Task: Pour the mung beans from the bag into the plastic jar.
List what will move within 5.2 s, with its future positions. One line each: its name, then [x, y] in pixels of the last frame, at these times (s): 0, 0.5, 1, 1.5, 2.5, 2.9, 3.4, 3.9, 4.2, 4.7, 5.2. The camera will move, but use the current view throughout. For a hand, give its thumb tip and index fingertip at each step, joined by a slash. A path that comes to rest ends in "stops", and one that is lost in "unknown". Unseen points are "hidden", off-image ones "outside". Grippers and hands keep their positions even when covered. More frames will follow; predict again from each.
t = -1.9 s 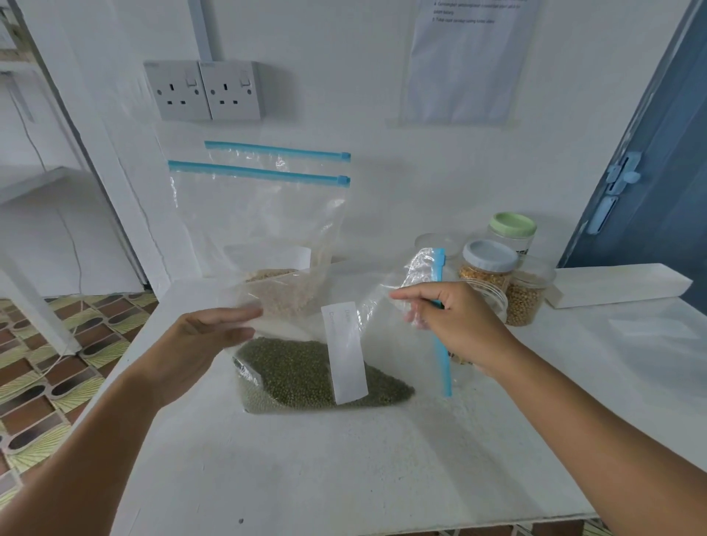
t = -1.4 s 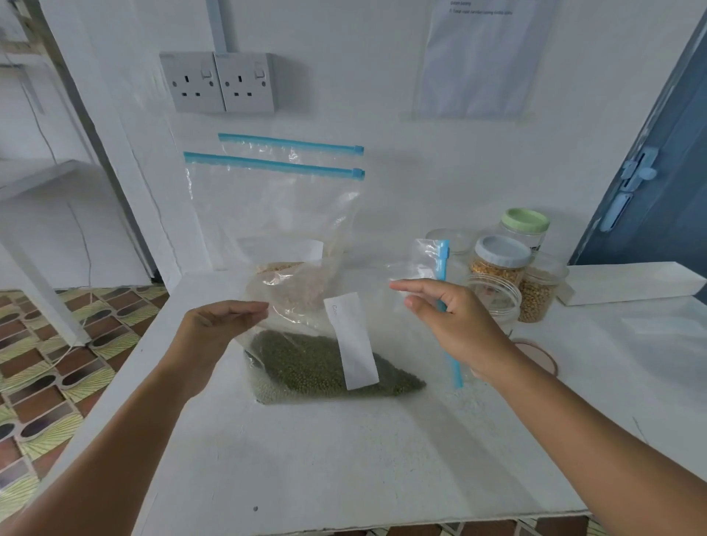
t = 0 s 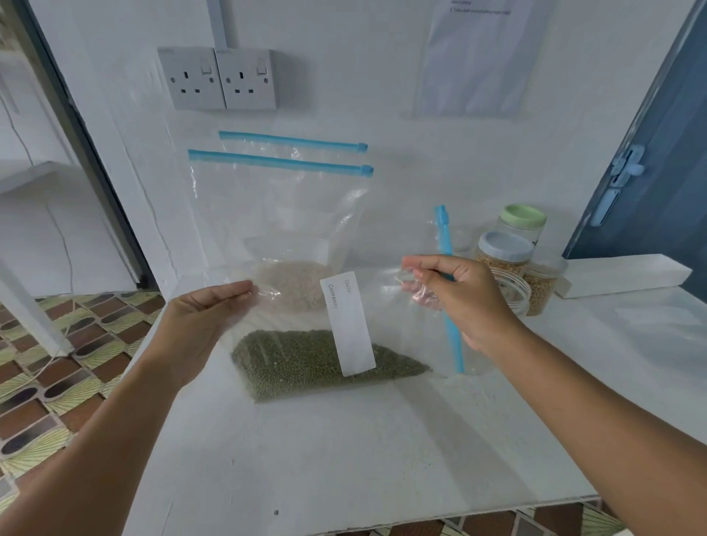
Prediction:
clear zip bag of green mung beans: [340, 320] [330, 267] [337, 199] [390, 187] [420, 169] [416, 158] [415, 156] [416, 169] [418, 169] [424, 160] [424, 159]
left hand: [244, 303]/[250, 287] [217, 240]/[220, 228] [214, 160]/[214, 150] [286, 134]/[286, 120] [330, 76]/[337, 58] [326, 59]/[335, 41] [332, 51]/[336, 33] [337, 71]/[338, 54] [340, 67]/[338, 52] [352, 53]/[355, 36] [357, 51]/[361, 33]
right hand: [418, 269]/[407, 258] [416, 216]/[407, 202] [435, 138]/[427, 121] [498, 144]/[491, 127] [527, 148]/[520, 131] [524, 145]/[520, 127] [522, 148]/[518, 130] [520, 156]/[516, 139] [522, 155]/[520, 137] [530, 154]/[529, 138] [530, 158]/[528, 141]

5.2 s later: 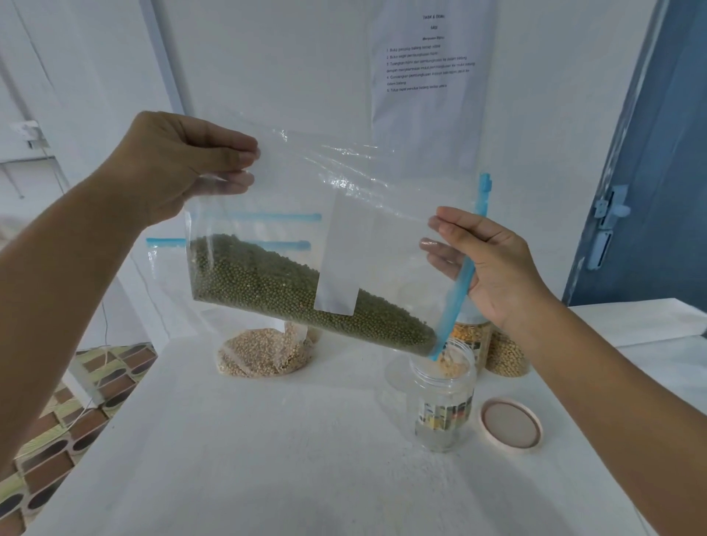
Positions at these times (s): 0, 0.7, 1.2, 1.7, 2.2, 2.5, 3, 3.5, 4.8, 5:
left hand: [246, 160]/[249, 145] [237, 160]/[240, 145] [234, 157]/[238, 141] [238, 157]/[241, 140] [237, 162]/[242, 146] [234, 159]/[237, 143] [237, 173]/[238, 145] [243, 166]/[242, 136] [240, 159]/[240, 134] [237, 153]/[236, 130]

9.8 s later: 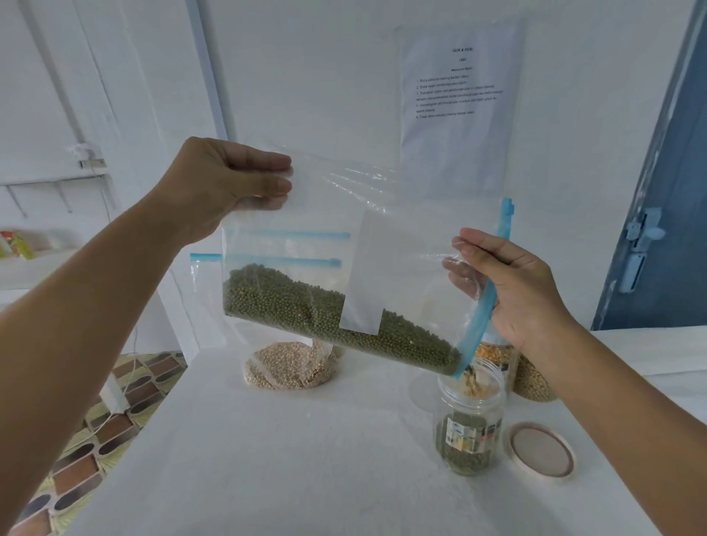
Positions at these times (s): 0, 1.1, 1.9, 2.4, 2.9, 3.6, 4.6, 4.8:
left hand: [283, 187]/[283, 166] [287, 177]/[286, 158] [290, 177]/[290, 156] stops

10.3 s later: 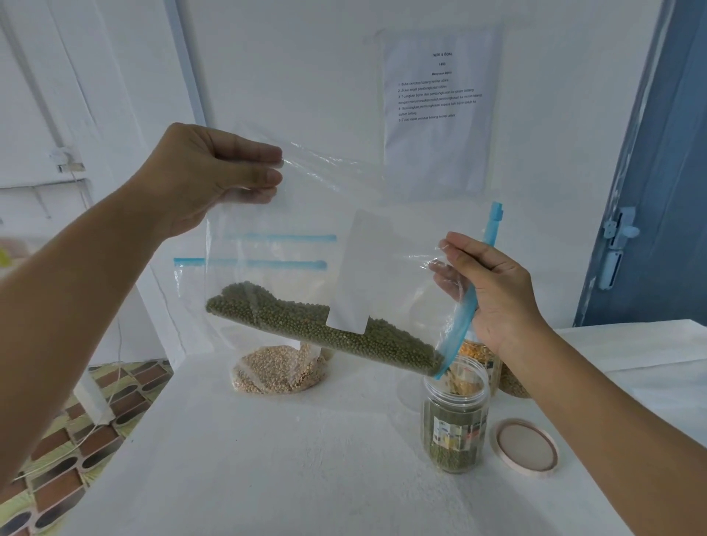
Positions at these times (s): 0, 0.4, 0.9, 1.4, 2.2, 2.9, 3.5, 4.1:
left hand: [272, 177]/[273, 156] [275, 181]/[274, 159] [275, 174]/[276, 153] [279, 171]/[280, 149] [280, 172]/[280, 151] [287, 169]/[287, 147] stops

